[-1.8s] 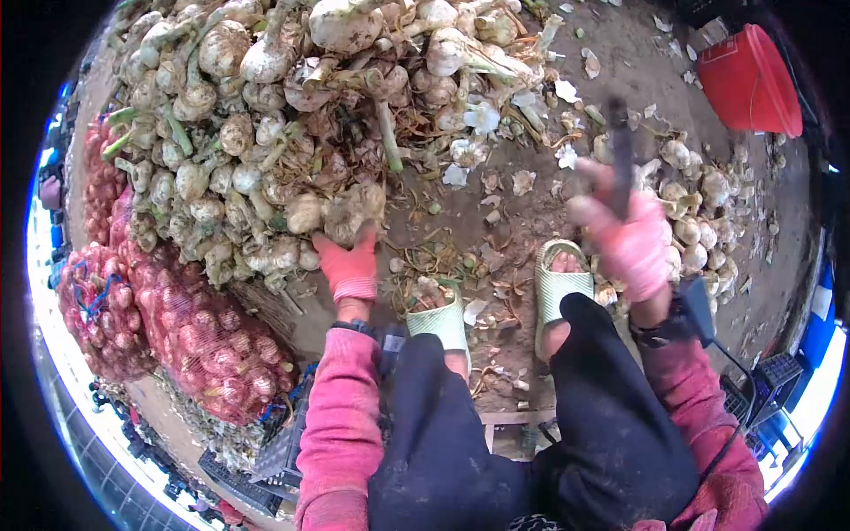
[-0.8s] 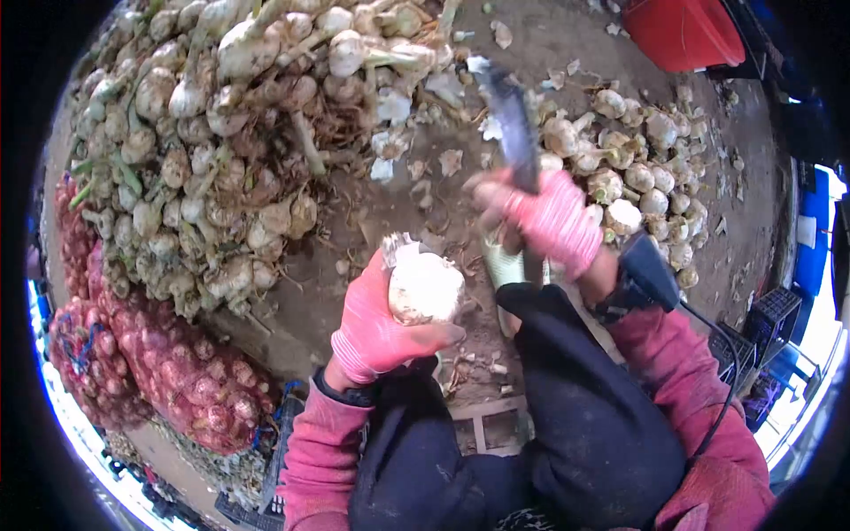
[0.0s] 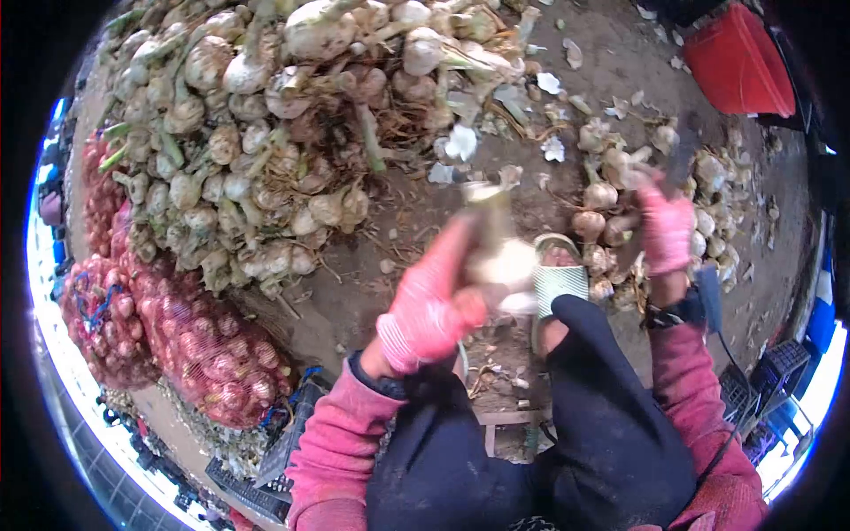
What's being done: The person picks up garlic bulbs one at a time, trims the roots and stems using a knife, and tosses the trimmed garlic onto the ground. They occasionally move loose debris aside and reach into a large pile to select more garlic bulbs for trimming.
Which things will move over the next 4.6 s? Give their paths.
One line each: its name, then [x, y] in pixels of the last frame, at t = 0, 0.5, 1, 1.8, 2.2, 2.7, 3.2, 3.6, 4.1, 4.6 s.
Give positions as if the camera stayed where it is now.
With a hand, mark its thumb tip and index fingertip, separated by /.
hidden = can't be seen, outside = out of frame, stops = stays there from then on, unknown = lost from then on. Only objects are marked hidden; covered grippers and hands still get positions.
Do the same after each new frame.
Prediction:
curved knife: [680, 157] [628, 135] [543, 189] [587, 163] [505, 227] [726, 140] [576, 153] [451, 310] [562, 228] [530, 244]
garlic bulb: [327, 208] [364, 230] [471, 264] [485, 287] [474, 265] hidden hidden hidden hidden hidden
garlic bulb: [353, 206] [353, 206] [353, 206] [353, 206] [353, 206] [353, 206] [380, 222] [466, 275] [497, 319] [482, 281]
left hand: [494, 286]/[476, 223] [372, 234]/[353, 208] [488, 294]/[459, 238] [515, 327]/[498, 263] [470, 246]/[471, 225] [472, 251]/[446, 201] [396, 237]/[386, 213] [492, 333]/[464, 249] [512, 346]/[515, 310] [482, 264]/[477, 246]
right hand: [638, 174]/[632, 169] [572, 179]/[566, 164] [515, 258]/[505, 248] [568, 196]/[565, 198] [503, 286]/[491, 238] [682, 158]/[679, 156] [550, 200]/[548, 182] [516, 302]/[516, 281] [548, 225]/[549, 216] [522, 295]/[501, 240]

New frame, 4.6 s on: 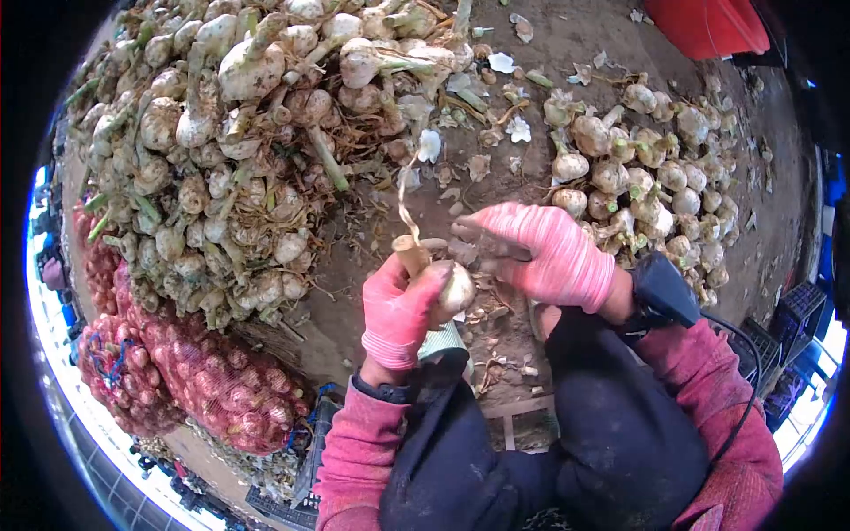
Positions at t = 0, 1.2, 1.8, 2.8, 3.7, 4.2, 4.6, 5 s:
curved knife: [489, 242] [489, 212] [438, 313] [566, 167] [679, 70] [628, 107] [461, 267] [455, 328]
garlic bulb: hidden [356, 245] [448, 272] [417, 256] hidden hidden hidden hidden
garlic bulb: hidden hidden hidden hidden hidden hidden [435, 241] [458, 282]
left hand: [446, 268]/[442, 250] [347, 244]/[376, 217] [487, 304]/[450, 248] [430, 250]/[407, 203] [354, 225]/[335, 219] [337, 258]/[329, 234] [455, 278]/[445, 230] [493, 313]/[456, 249]
right hand: [489, 295]/[457, 243] [467, 234]/[459, 204] [508, 287]/[483, 250] [552, 177]/[545, 165] [618, 105]/[608, 95] [579, 153]/[567, 144] [518, 271]/[501, 231] [516, 299]/[498, 261]

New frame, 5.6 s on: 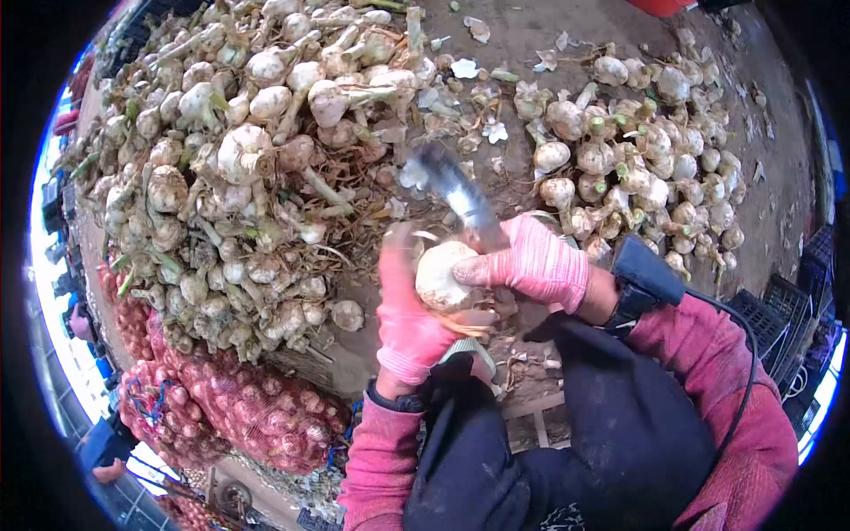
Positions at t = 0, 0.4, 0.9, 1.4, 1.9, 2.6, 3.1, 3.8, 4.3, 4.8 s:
curved knife: [462, 196] [420, 270] [434, 209] [454, 123] [424, 325] [459, 176] [576, 143] [446, 253] [427, 315] [439, 220]
garlic bulb: [448, 275] [410, 277] hidden hidden hidden hidden hidden hidden hidden hidden
large garlic bulb: [246, 153] [246, 153] [246, 153] [318, 204] [421, 287] [434, 264] [454, 261] [575, 163] stops
garlic bulb: hidden hidden hidden hidden hidden hidden hidden [373, 282] [411, 281] [435, 304]
left hand: [477, 305]/[408, 235] [432, 274]/[422, 260] [244, 218]/[257, 204] [328, 236]/[307, 179] [464, 323]/[407, 257] [410, 281]/[396, 225] [435, 273]/[427, 233] [356, 299]/[362, 275] [386, 277]/[398, 250] [469, 316]/[451, 279]
right hand: [463, 276]/[466, 269] [483, 250]/[456, 229] [717, 102]/[706, 73] [453, 167]/[436, 136] [486, 293]/[454, 257] [459, 284]/[438, 243] [556, 156]/[557, 146] [447, 281]/[434, 255] [493, 300]/[450, 262] [498, 242]/[485, 226]

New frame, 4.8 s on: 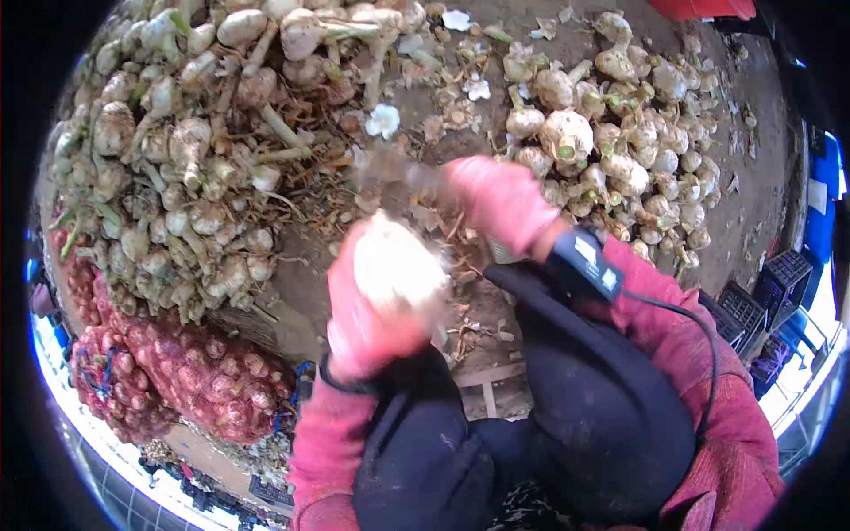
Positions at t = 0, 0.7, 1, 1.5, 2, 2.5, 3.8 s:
curved knife: [405, 174] [379, 221] [734, 63] [492, 68] [350, 302] [384, 297] [709, 43]
garlic bulb: [398, 268] [375, 217] [581, 111] hidden hidden hidden hidden
garlic bulb: [190, 138] [190, 138] [190, 138] [223, 156] [353, 246] [371, 285] hidden
left hand: [434, 284]/[421, 241] [393, 232]/[378, 210] [350, 201]/[333, 135] [237, 165]/[215, 146] [403, 267]/[352, 210] [415, 305]/[379, 259] [292, 233]/[253, 248]
right hand: [468, 204]/[456, 185] [443, 209]/[407, 176] [667, 62]/[663, 53] [475, 89]/[466, 58] [434, 259]/[399, 212] [431, 233]/[419, 212] [639, 49]/[631, 39]

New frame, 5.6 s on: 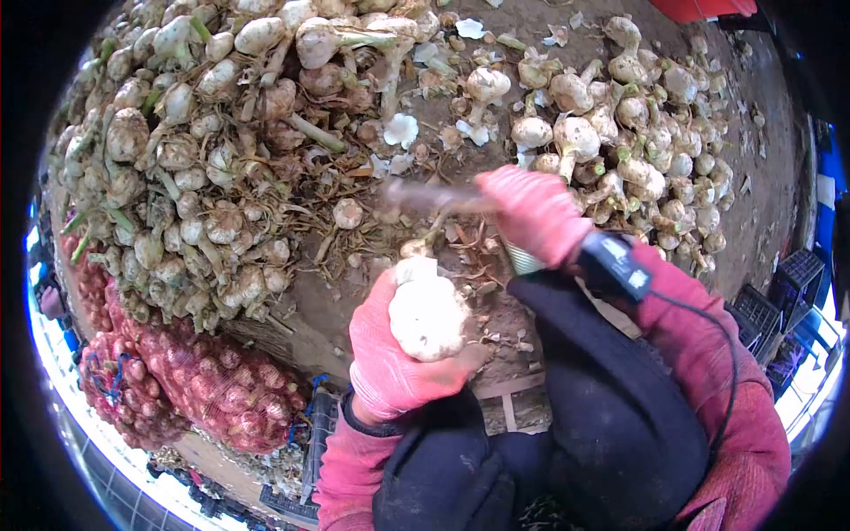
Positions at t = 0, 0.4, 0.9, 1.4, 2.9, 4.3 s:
curved knife: [436, 199] [438, 166] [610, 72] hidden [484, 213] [415, 296]
garlic bulb: [429, 316] [422, 259] [433, 227] hidden hidden hidden
small garlic bulb: [348, 212] [348, 212] [348, 212] [363, 224] [424, 262] hidden
left hand: [468, 339]/[434, 266] [383, 270]/[381, 206] [427, 240]/[413, 184] [383, 226]/[352, 211] [435, 246]/[438, 233] [479, 294]/[439, 221]
right hand: [503, 210]/[487, 182] [429, 267]/[419, 232] [568, 109]/[568, 105] [483, 169]/[479, 148] [469, 237]/[457, 201] [495, 285]/[479, 259]

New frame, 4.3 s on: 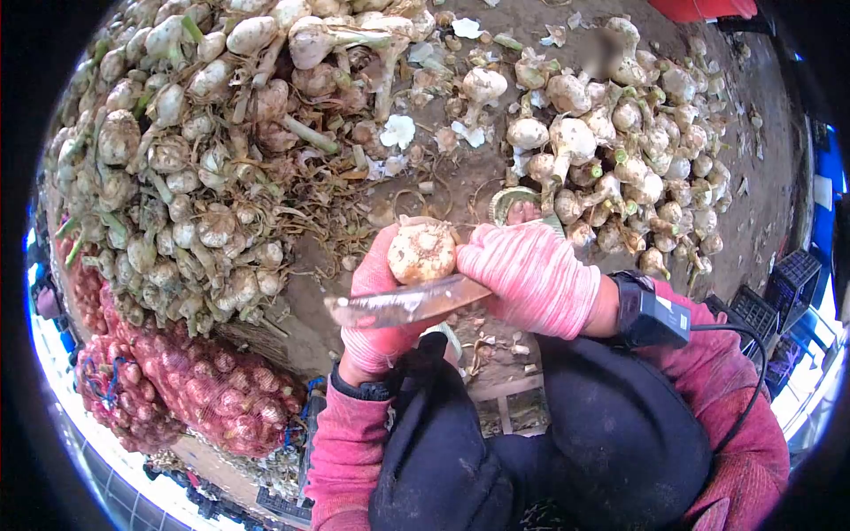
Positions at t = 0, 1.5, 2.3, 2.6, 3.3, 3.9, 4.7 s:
curved knife: [409, 303] [503, 74] [377, 214] [381, 292] [489, 175] [393, 256] [434, 168]
garlic bulb: hidden hidden [325, 214] [369, 258] [462, 362] [397, 287] hidden
garlic bulb: hidden hidden hidden hidden [333, 255] [333, 255] [376, 250]
left hand: [475, 301]/[434, 227] [497, 245]/[425, 37] [333, 269]/[317, 193] [394, 285]/[370, 245] [479, 390]/[470, 324] [409, 279]/[407, 254] [373, 252]/[370, 245]
right hand: [491, 291]/[475, 265] [476, 130]/[478, 132] [443, 230]/[419, 190] [457, 282]/[427, 242] [498, 178]/[491, 171] [451, 241]/[434, 212] [447, 229]/[444, 212]

